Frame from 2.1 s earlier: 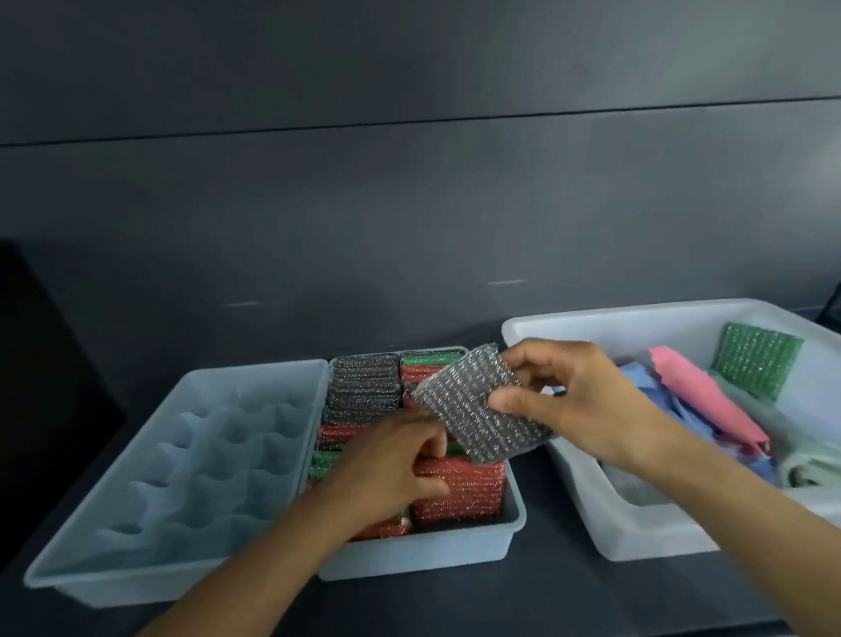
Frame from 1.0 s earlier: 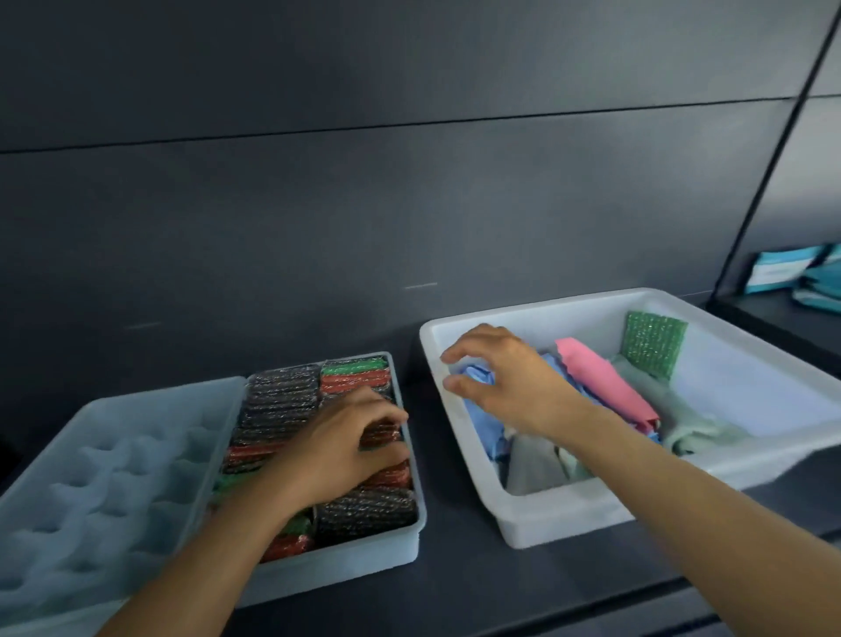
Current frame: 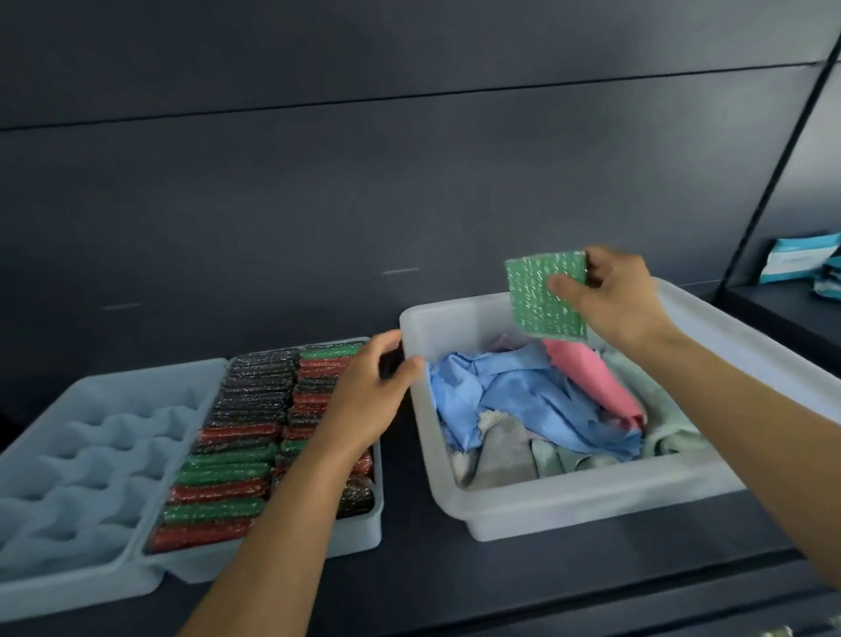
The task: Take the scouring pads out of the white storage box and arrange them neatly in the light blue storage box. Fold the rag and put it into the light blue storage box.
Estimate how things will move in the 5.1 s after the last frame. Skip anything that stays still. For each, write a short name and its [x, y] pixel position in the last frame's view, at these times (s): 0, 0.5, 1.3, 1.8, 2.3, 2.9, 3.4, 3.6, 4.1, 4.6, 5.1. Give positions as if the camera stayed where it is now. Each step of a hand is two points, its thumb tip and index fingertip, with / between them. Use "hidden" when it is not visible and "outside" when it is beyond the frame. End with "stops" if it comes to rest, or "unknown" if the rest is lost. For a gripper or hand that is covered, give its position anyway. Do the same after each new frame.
green scouring pad: [545, 296] [299, 465] [306, 501] [339, 505] stops
pink rag: [595, 381] [595, 381] [595, 381] [595, 381] [597, 380] [484, 302] [400, 297] [337, 311] [232, 379] [212, 372] [226, 366]
left hand: [420, 358]/[406, 329] [304, 491]/[317, 464] [286, 496]/[302, 480] [312, 438]/[322, 429] [477, 392]/[480, 377] [475, 301]/[467, 275] [387, 294]/[386, 315] [293, 251]/[314, 250] [184, 251]/[224, 252] [218, 243]/[229, 257] [228, 220]/[253, 229]
right hand: [550, 280]/[570, 289] [295, 449]/[292, 432] [295, 502]/[294, 477] [337, 439]/[335, 434] [547, 350]/[580, 318] [474, 235]/[461, 248] [389, 214]/[386, 224] [323, 244]/[345, 243] [263, 296]/[266, 286] [242, 264]/[252, 267] [238, 241]/[245, 229]

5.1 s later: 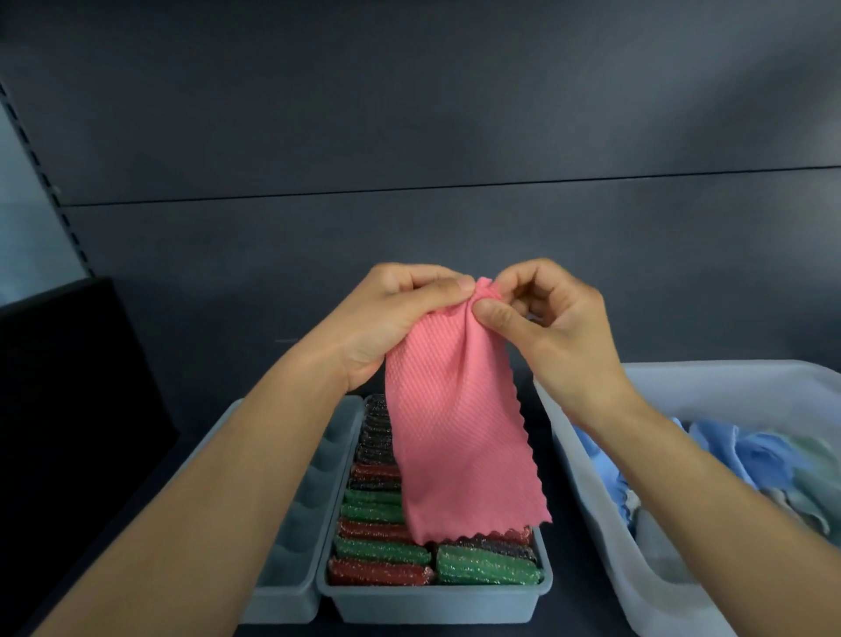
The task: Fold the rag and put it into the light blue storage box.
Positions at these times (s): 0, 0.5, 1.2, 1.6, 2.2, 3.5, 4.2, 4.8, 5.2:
pink rag: [463, 418] [479, 388] [466, 409] [466, 487] [430, 427] [401, 368] [432, 338] [419, 349] [405, 359]
left hand: [473, 289]/[486, 296] [438, 345]/[424, 338] [355, 257]/[381, 270] [405, 425]/[413, 424] [341, 359]/[388, 374] [398, 302]/[403, 318] [397, 403]/[404, 393] [338, 365]/[355, 365] [304, 358]/[308, 348]
right hand: [476, 306]/[487, 298] [477, 289]/[491, 297] [447, 256]/[468, 261] [425, 388]/[417, 386] [419, 389]/[425, 389] [401, 322]/[427, 292] [412, 265]/[438, 267] [470, 300]/[470, 304] [501, 342]/[484, 334]

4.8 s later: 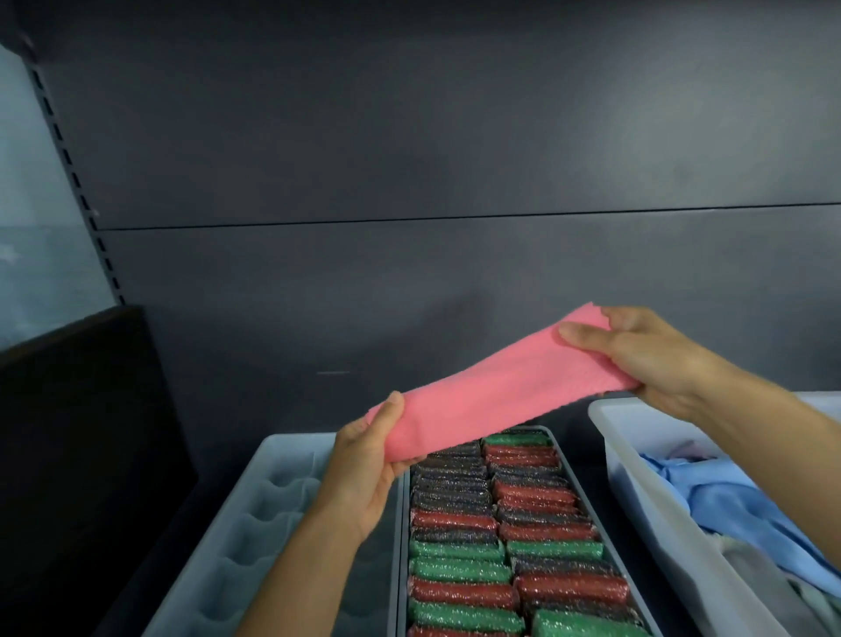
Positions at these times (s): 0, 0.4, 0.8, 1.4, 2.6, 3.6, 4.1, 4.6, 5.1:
pink rag: [499, 385] [497, 397] [491, 399] [468, 409] [504, 393] [483, 377] [484, 380] [498, 415] [497, 427]
left hand: [405, 401]/[418, 401] [371, 394]/[386, 385] [347, 397]/[371, 412] [415, 392]/[406, 349] [496, 434]/[494, 443] [479, 354]/[491, 371] [471, 369]/[484, 388] [476, 381]/[479, 376] [474, 413]/[479, 405]
right hand: [554, 332]/[550, 336] [590, 377]/[587, 370] [601, 351]/[587, 380] [517, 373]/[513, 326] [498, 355]/[492, 296] [464, 390]/[460, 398] [486, 359]/[490, 371] [498, 386]/[481, 368] [518, 377]/[485, 366]

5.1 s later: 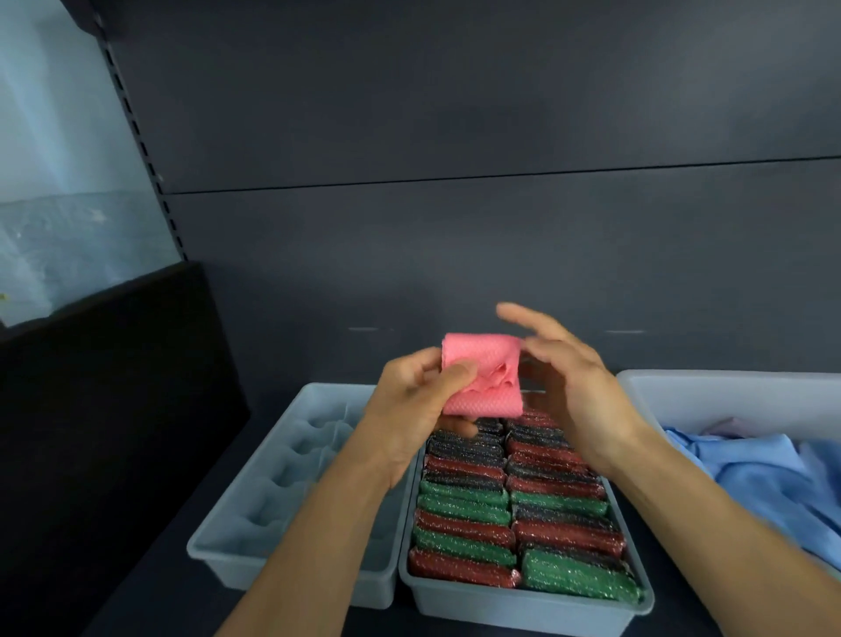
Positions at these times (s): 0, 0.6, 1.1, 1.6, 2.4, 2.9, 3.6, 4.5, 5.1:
pink rag: [482, 374] [376, 393] [317, 381] [310, 408] [317, 413] stops
blue rag: [725, 457] [725, 457] [725, 457] [725, 457] [725, 457] [725, 457] [722, 425] [505, 360] [441, 348]
left hand: [475, 367]/[483, 361] [359, 379]/[379, 388] [306, 392]/[318, 368] [296, 414]/[311, 376] [334, 404]/[333, 377] [692, 464]/[694, 447] [677, 428]/[661, 393] [480, 290]/[482, 273] [441, 249]/[441, 235]
right hand: [521, 336]/[489, 323] [411, 371]/[386, 384] [322, 398]/[330, 382] [321, 418]/[323, 407] [370, 404]/[361, 400] [746, 456]/[724, 450] [726, 361]/[741, 370] [578, 319]/[558, 309] [498, 341]/[500, 343]

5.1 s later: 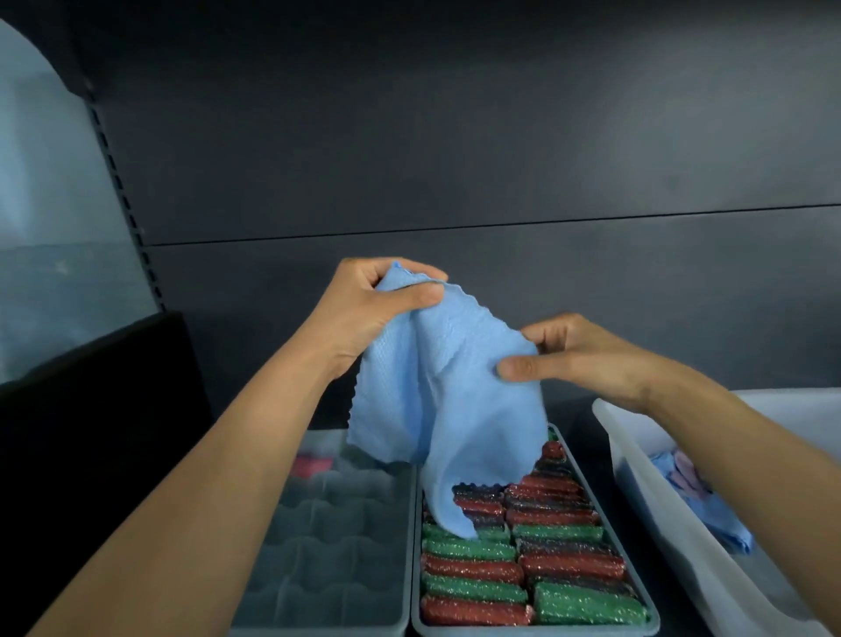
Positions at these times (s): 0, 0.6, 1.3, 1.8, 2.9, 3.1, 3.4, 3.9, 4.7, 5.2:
blue rag: [449, 387] [458, 407] [473, 403] [495, 387] [484, 344] [479, 360] [468, 349] [459, 364] [470, 386] [454, 427]
left hand: [442, 295]/[442, 283] [415, 317]/[410, 319] [463, 328]/[488, 303] [438, 333]/[445, 330] [436, 421]/[434, 408] [388, 386]/[390, 373] [357, 367]/[371, 345] [324, 367]/[352, 375] [487, 393]/[492, 382] [395, 376]/[460, 395]
right hand: [501, 377]/[499, 379] [490, 315]/[505, 322] [465, 300]/[462, 299] [492, 293]/[486, 294] [503, 268]/[513, 270] [534, 295]/[530, 295] [563, 312]/[542, 294] [560, 294]/[555, 318] [463, 279]/[459, 277] [462, 388]/[459, 383]

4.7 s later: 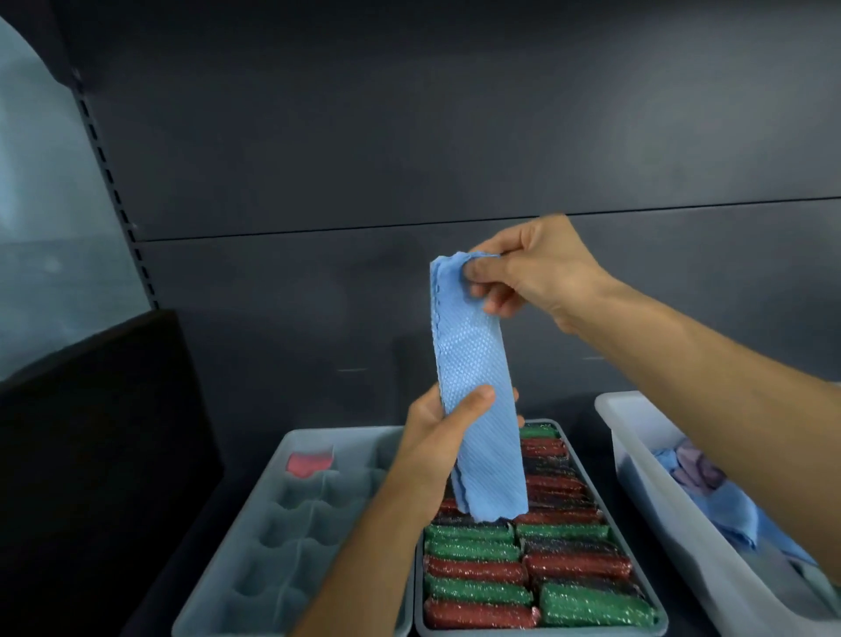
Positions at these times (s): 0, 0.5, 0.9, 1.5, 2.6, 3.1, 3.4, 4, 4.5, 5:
blue rag: [476, 384] [458, 425] [446, 416] [472, 423] [412, 419] [333, 403] [346, 439] [345, 467] [355, 463] [355, 463]
left hand: [493, 391]/[497, 379] [397, 374]/[464, 392] [430, 387]/[444, 390] [467, 386]/[474, 395] [397, 413]/[407, 397] [324, 413]/[334, 382] [327, 449]/[340, 433] [276, 468]/[297, 444] [332, 443]/[334, 421] [644, 460]/[640, 432]
right hand: [468, 273]/[464, 271] [467, 385]/[464, 381] [484, 487]/[454, 412] [472, 397]/[466, 397] [422, 416]/[409, 401] [349, 409]/[341, 386] [360, 446]/[357, 434] [360, 457]/[361, 447] [389, 449]/[381, 438] [687, 440]/[669, 441]

